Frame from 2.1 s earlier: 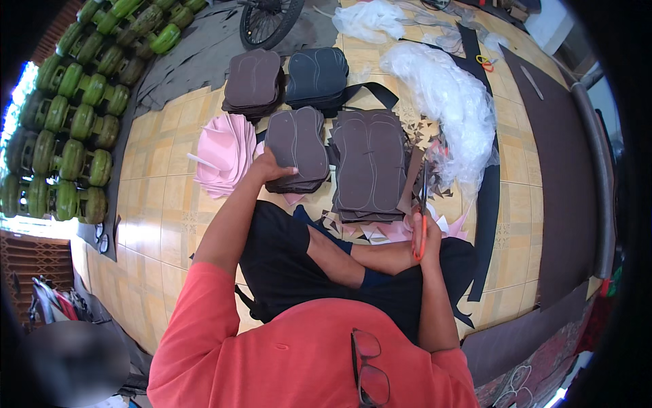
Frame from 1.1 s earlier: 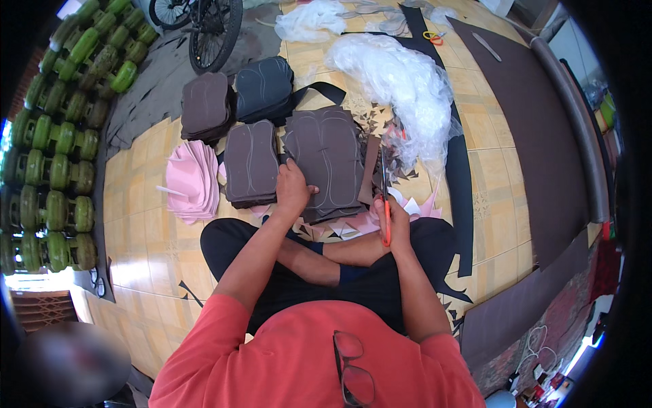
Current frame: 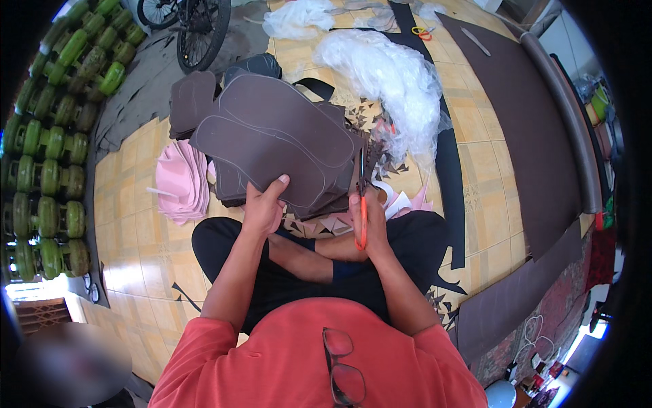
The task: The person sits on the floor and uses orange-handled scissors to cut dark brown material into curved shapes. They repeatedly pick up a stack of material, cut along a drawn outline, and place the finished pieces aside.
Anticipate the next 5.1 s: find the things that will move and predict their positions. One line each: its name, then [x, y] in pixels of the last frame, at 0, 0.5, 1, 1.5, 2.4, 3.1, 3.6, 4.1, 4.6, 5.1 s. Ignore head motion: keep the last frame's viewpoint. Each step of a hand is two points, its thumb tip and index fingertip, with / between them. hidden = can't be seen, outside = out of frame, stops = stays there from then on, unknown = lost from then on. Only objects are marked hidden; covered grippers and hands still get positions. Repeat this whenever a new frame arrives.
large orange-handled scissors: [363, 195] [364, 198] [371, 195] [369, 193] [392, 190] [368, 192] [371, 195] [367, 194] [387, 196] [383, 193]
brown sheet with drawn outlines: [275, 141] [273, 140] [281, 159] [300, 190] [290, 193] [274, 159] [264, 153] [291, 198] [236, 156] [242, 159]
left hand: [285, 177]/[281, 160] [276, 180]/[273, 160] [264, 183]/[256, 151] [269, 209]/[273, 174] [286, 222]/[288, 203] [285, 196]/[285, 179] [258, 175]/[250, 156] [268, 211]/[272, 187] [224, 168]/[224, 151] [223, 177]/[214, 167]
right hand: [352, 197]/[359, 198] [352, 199]/[357, 203] [363, 202]/[363, 210] [362, 196]/[367, 203] [369, 201]/[369, 197] [355, 193]/[363, 196] [365, 198]/[365, 212] [357, 195]/[362, 199] [380, 200]/[379, 212] [378, 196]/[376, 210]

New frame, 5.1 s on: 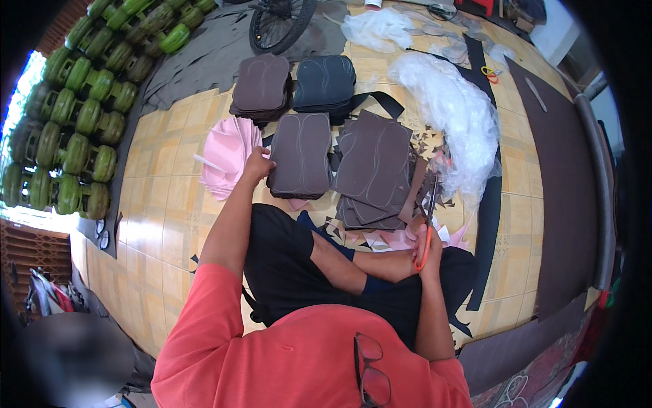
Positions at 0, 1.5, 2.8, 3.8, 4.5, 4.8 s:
large orange-handled scissors: [429, 222] [415, 216] [422, 217] [431, 216] [415, 204] [407, 198]
brown sheet with drawn outlines: [373, 159] [340, 138] [350, 175] [340, 190] [331, 157] [318, 142]
left hand: [274, 165]/[266, 153] [348, 189]/[345, 170] [326, 198]/[329, 181] [301, 208]/[311, 190] [354, 206]/[347, 181] [326, 188]/[320, 165]
right hand: [425, 224]/[418, 236] [404, 217]/[409, 221] [415, 219]/[414, 225] [421, 222]/[424, 230] [387, 212]/[387, 211] [397, 201]/[399, 204]

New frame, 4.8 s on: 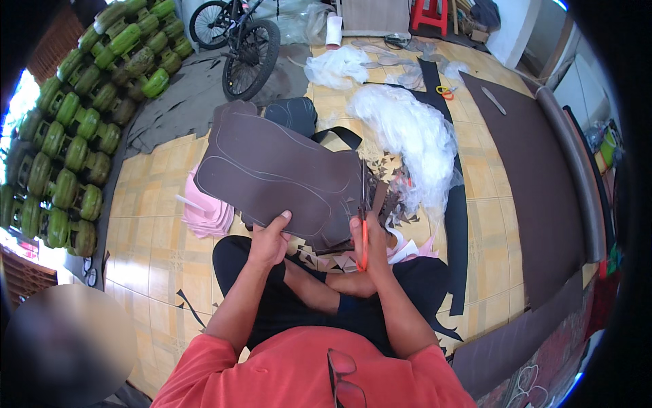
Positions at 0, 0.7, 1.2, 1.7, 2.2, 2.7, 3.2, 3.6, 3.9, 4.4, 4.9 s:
large orange-handled scissors: [364, 216] [370, 223] [364, 231] [372, 209] [381, 208] [391, 230] [388, 233] stops
brown sheet with drawn outlines: [279, 175] [276, 168] [287, 185] [317, 203] [252, 195] [252, 186] [243, 185] [210, 189] [210, 194] [217, 180] [284, 169]
left hand: [288, 214]/[282, 195] [279, 201]/[271, 181] [271, 209]/[269, 183] [276, 237]/[286, 212] [257, 224]/[265, 198] [250, 213]/[246, 209] [256, 222]/[251, 220] [269, 219]/[251, 211] [271, 218]/[253, 210] [261, 207]/[248, 193] [335, 231]/[311, 215]
right hand: [354, 220]/[358, 223] [360, 226]/[357, 240] [356, 234]/[358, 237] [361, 209]/[370, 214] [372, 209]/[375, 226] [387, 230]/[384, 249] [383, 232]/[384, 247] [380, 235]/[384, 244] stops

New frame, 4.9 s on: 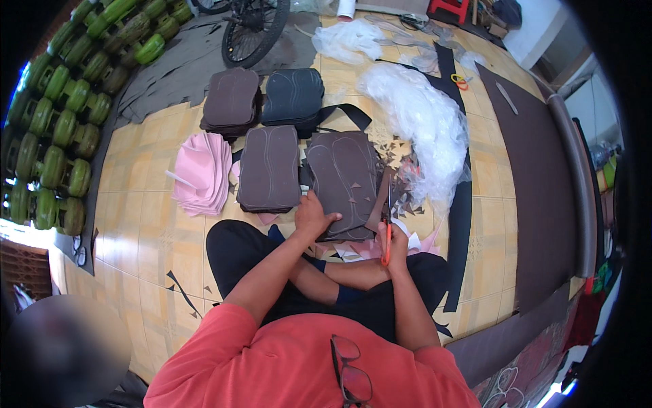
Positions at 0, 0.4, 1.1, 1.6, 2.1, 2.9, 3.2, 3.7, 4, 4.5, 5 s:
large orange-handled scissors: [388, 222] [391, 223] [382, 226] [384, 227] [394, 224] [410, 219] [422, 217] [396, 225] [394, 224] [398, 230] [404, 232]
brown sheet with drawn outlines: [341, 182] [346, 176] [312, 162] [309, 158] [338, 201] [331, 223] [336, 218] [340, 173] [341, 179] [334, 181] [283, 164]
left hand: [338, 216]/[313, 198] [323, 193]/[312, 184] [315, 203]/[313, 186] [300, 196]/[300, 175] [297, 212]/[302, 186] [286, 222]/[300, 205] [286, 203]/[304, 199] [321, 204]/[318, 185] [319, 209]/[318, 192] [295, 199]/[297, 180] [259, 171]/[261, 160]
right hand: [380, 225]/[385, 238] [382, 223]/[384, 239] [371, 226]/[375, 232] [372, 227]/[374, 231] [386, 224]/[387, 229] [399, 227]/[396, 234] [403, 222]/[402, 213] [388, 225]/[385, 224] [386, 224]/[388, 220] [390, 231]/[386, 239] [399, 234]/[392, 246]

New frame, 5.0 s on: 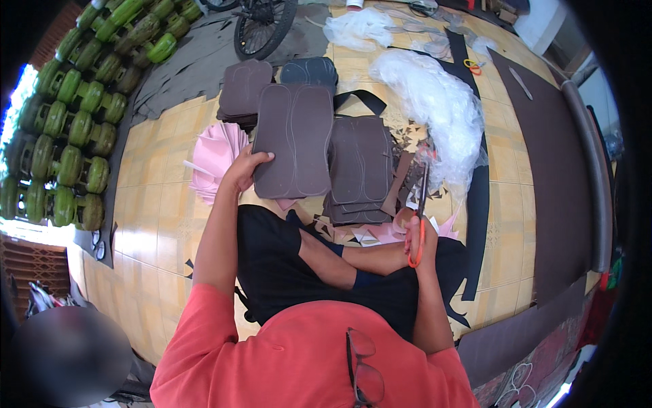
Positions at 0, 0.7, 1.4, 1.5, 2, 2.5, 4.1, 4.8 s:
large orange-handled scissors: [421, 214] [416, 215] [419, 213] [418, 212] [393, 212] [397, 212] [411, 221] [407, 210]
brown sheet with drawn outlines: [293, 141] [301, 163] [301, 163] [301, 163] [301, 163] [301, 163] hidden hidden
brown sheet with drawn outlines: [360, 158] [360, 158] [384, 150] [370, 141] [354, 143] [335, 136] [353, 171] [334, 151]
left hand: [273, 156]/[275, 146] [268, 164]/[257, 155] [344, 156]/[337, 142] [331, 157]/[324, 139] [326, 179]/[320, 155] [317, 173]/[313, 150] [355, 217]/[354, 194] [327, 186]/[323, 167]
right hand: [415, 216]/[408, 229] [413, 215]/[406, 228] [415, 213]/[405, 226] [413, 212]/[405, 226] [382, 212]/[387, 217] [391, 214]/[386, 225] [385, 225]/[382, 219] [394, 211]/[399, 214]

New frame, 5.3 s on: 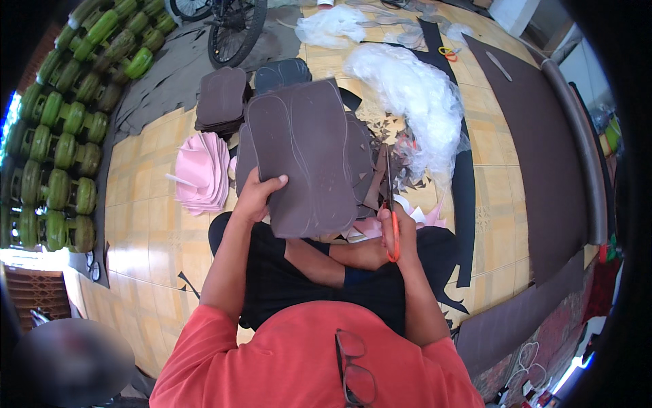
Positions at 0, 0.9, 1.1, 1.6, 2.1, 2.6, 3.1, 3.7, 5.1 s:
large orange-handled scissors: [392, 208] [399, 208] [379, 209] [377, 203] [401, 198] [411, 202] [384, 203] [385, 198] [404, 209]
brown sheet with drawn outlines: [302, 159] [265, 154] stops
brown sheet with drawn outlines: [359, 153] [359, 153] [359, 153] [339, 157] [347, 156] [382, 125] [315, 135] [307, 138] [331, 201]
left hand: [285, 178]/[286, 164] [243, 178]/[233, 167] [256, 170]/[247, 155] [334, 199]/[312, 182] [318, 179]/[307, 172] [352, 149]/[343, 142] [312, 171]/[306, 155] [309, 179]/[304, 160] [291, 207]/[302, 187]
right hand: [382, 211]/[384, 219] [392, 211]/[389, 223] [371, 214]/[382, 218] [368, 207]/[370, 217] [392, 198]/[387, 209] [401, 199]/[397, 211] [373, 204]/[372, 210] [372, 199]/[376, 202] [393, 210]/[399, 215]

